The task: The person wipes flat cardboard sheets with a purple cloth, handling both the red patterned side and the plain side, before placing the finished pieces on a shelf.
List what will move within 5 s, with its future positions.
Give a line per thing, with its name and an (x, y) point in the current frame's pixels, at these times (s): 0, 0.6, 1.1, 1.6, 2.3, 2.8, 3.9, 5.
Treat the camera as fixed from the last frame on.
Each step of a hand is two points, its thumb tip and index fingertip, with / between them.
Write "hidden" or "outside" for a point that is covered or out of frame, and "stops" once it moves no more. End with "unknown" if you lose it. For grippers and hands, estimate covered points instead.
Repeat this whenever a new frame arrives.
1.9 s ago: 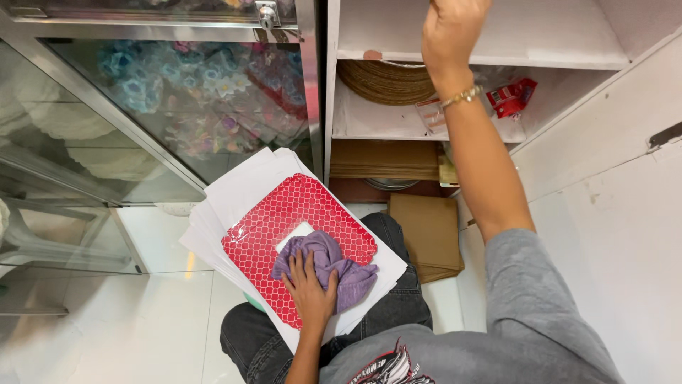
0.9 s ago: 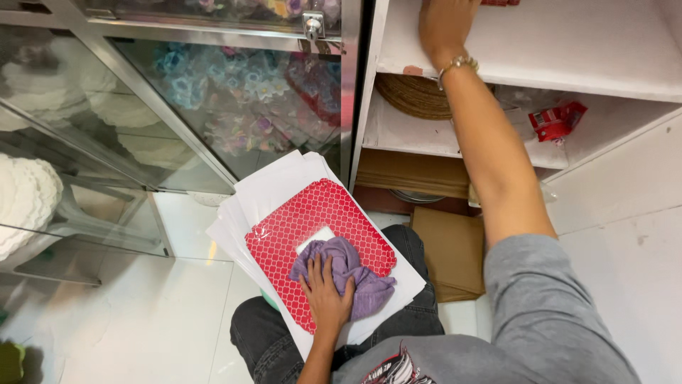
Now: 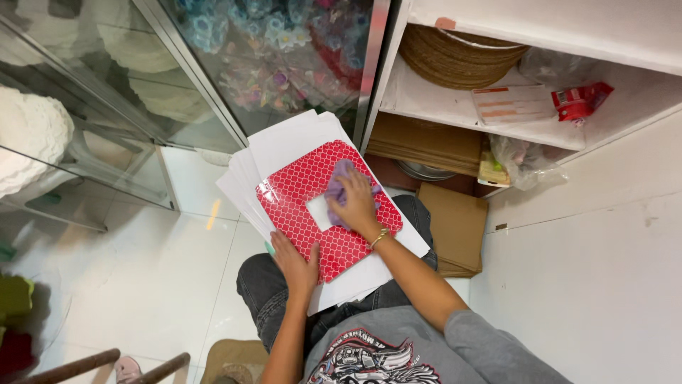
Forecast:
purple cloth: (343, 190) (324, 169) (335, 172) (283, 213) (335, 250) (319, 179) (289, 203) (302, 229)
left hand: (319, 248)/(279, 233) (319, 251)/(278, 237) (317, 250)/(277, 235) (316, 251)/(276, 237) (306, 248)/(275, 236) (306, 248)/(276, 235) (306, 247)/(276, 234) (293, 193)/(271, 180)
right hand: (329, 205)/(335, 184) (300, 192)/(308, 162) (320, 191)/(318, 167) (285, 234)/(266, 224) (344, 269)/(324, 258) (303, 201)/(308, 176) (280, 222)/(275, 202) (295, 255)/(289, 248)

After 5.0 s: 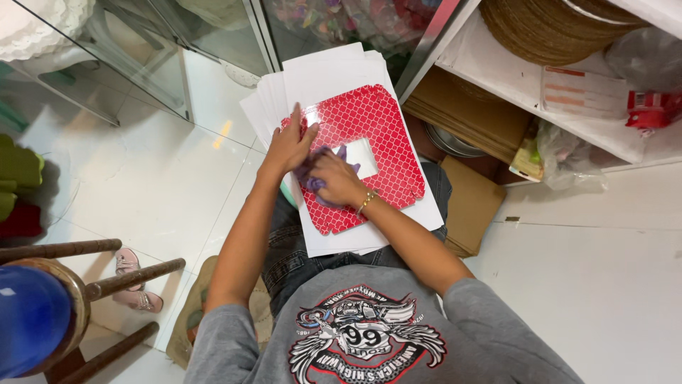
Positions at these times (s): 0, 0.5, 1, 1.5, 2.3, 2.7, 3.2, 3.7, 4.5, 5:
purple cloth: (323, 171) (346, 217) (367, 204) (350, 147) (340, 138) (371, 116) (397, 167) (330, 222) (397, 203) (469, 199)
left hand: (323, 129)/(301, 111) (317, 188)/(319, 148) (330, 200)/(321, 145) (329, 201)/(320, 143) (331, 202)/(319, 142) (334, 200)/(320, 140) (343, 189)/(320, 139) (332, 159)/(317, 130) (314, 164)/(301, 159) (327, 203)/(324, 194)
right hand: (311, 195)/(305, 186) (346, 238)/(338, 235) (361, 227)/(351, 207) (334, 165)/(333, 138) (327, 154)/(326, 125) (353, 127)/(353, 104) (385, 178)/(389, 157) (324, 248)/(309, 229) (395, 206)/(399, 197) (469, 204)/(478, 199)

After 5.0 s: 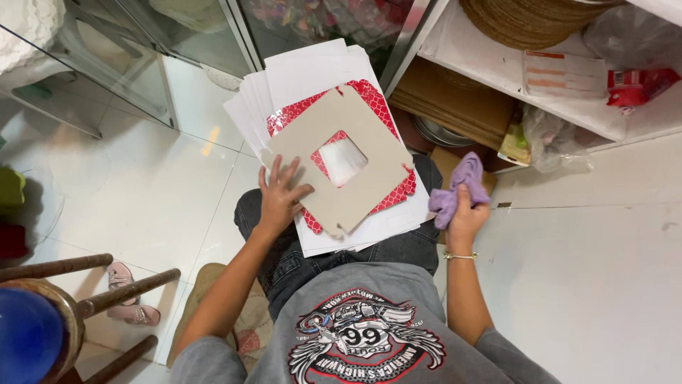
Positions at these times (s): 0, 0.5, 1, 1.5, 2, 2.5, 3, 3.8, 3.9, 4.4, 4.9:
purple cloth: (458, 188) (380, 150) (346, 149) (294, 156) (375, 169) (313, 182) (374, 191) (359, 188) (374, 181) (399, 173) (382, 182)
red patterned cardboard sheet with window: (339, 159) (337, 162) (334, 159) (336, 159) (338, 160) (338, 162) (339, 159) (338, 160) (337, 160) (309, 147) (367, 177)
left hand: (318, 202)/(314, 193) (324, 198)/(288, 170) (323, 199)/(286, 170) (323, 198)/(294, 169) (317, 194)/(297, 171) (291, 178)/(295, 170) (309, 192)/(296, 169) (326, 193)/(290, 168) (321, 192)/(283, 164) (268, 168)/(255, 163) (304, 192)/(306, 195)
right hand: (459, 193)/(468, 187) (377, 159)/(397, 122) (338, 164)/(328, 145) (287, 179)/(273, 163) (362, 180)/(365, 157) (305, 205)/(298, 183) (364, 214)/(358, 190) (352, 201)/(344, 185) (370, 189)/(369, 174) (396, 181)/(413, 157) (404, 191)/(462, 162)

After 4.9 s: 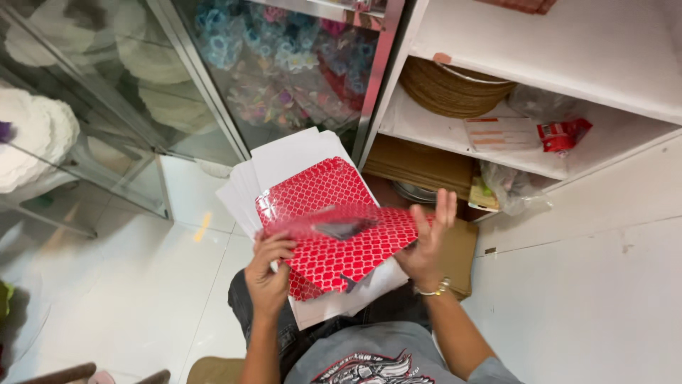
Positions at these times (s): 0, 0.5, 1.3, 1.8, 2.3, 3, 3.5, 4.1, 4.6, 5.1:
purple cloth: (364, 242) (351, 252) (349, 248) (350, 253) (341, 249) (323, 196) (292, 225) (351, 188) (316, 233) (366, 216)
red patterned cardboard sheet with window: (343, 237) (529, 99) outside outside outside hidden hidden hidden hidden hidden
red patterned cardboard sheet with window: (318, 203) (318, 203) (318, 203) (318, 203) (326, 225) (324, 223) (323, 224) (323, 226) stops
left hand: (292, 259)/(293, 262) (349, 237)/(325, 207) (338, 234)/(331, 219) (336, 233)/(332, 232) (304, 251)/(267, 238) (300, 247)/(265, 231) (299, 251)/(268, 229) (298, 246)/(267, 229) (301, 249)/(267, 230) (288, 247)/(270, 230)
right hand: (380, 246)/(422, 214) (584, 152)/(580, 145) outside (394, 130)/(389, 112) (324, 285)/(323, 255) (308, 207)/(301, 185) (280, 238)/(269, 219) (340, 191)/(342, 177) (300, 242)/(292, 228) (367, 206)/(364, 205)

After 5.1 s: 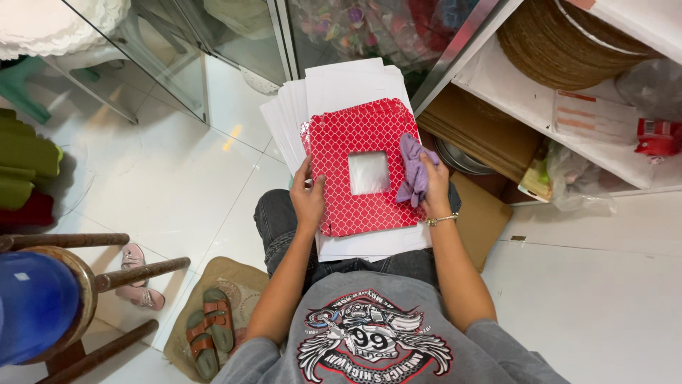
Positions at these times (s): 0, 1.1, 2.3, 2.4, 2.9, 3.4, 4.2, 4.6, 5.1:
purple cloth: (413, 170) (350, 191) (345, 191) (342, 168) (349, 209) (416, 180) (393, 141) (402, 187) (356, 234)
left hand: (325, 181)/(312, 159) (326, 170)/(319, 169) (316, 169)/(324, 169) (314, 169)/(327, 170) (317, 171)/(329, 175) (323, 175)/(330, 174) (321, 174)/(327, 171) (324, 174)/(325, 172) (313, 172)/(316, 165)
right hand: (418, 160)/(414, 158) (331, 204)/(331, 177) (324, 196)/(325, 172) (319, 178)/(321, 154) (331, 226)/(325, 204) (398, 181)/(405, 163) (372, 140)/(376, 120) (386, 191)/(391, 172) (342, 249)/(329, 234)

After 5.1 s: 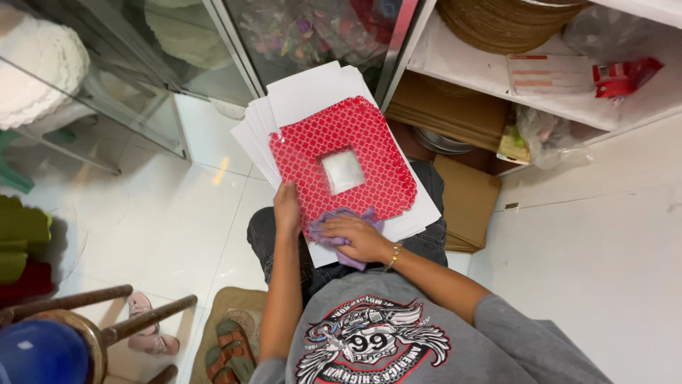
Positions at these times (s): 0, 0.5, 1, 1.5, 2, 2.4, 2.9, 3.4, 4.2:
purple cloth: (343, 231) (365, 221) (370, 237) (364, 218) (370, 145) (322, 162) (309, 177) (339, 191) (374, 149)
red patterned cardboard sheet with window: (341, 171) (309, 130) (354, 136) (320, 153) (338, 171) stops
left hand: (290, 181)/(293, 174) (251, 174)/(260, 160) (273, 184)/(296, 159) (291, 187)/(284, 179) (304, 200)/(296, 189) stops
right hand: (333, 249)/(317, 237) (352, 232)/(363, 193) (365, 214)/(361, 179) (355, 247)/(352, 229) (363, 158)/(361, 126) (308, 179)/(301, 156) (300, 192)/(291, 172) (330, 206)/(322, 183) (360, 162)/(361, 139)

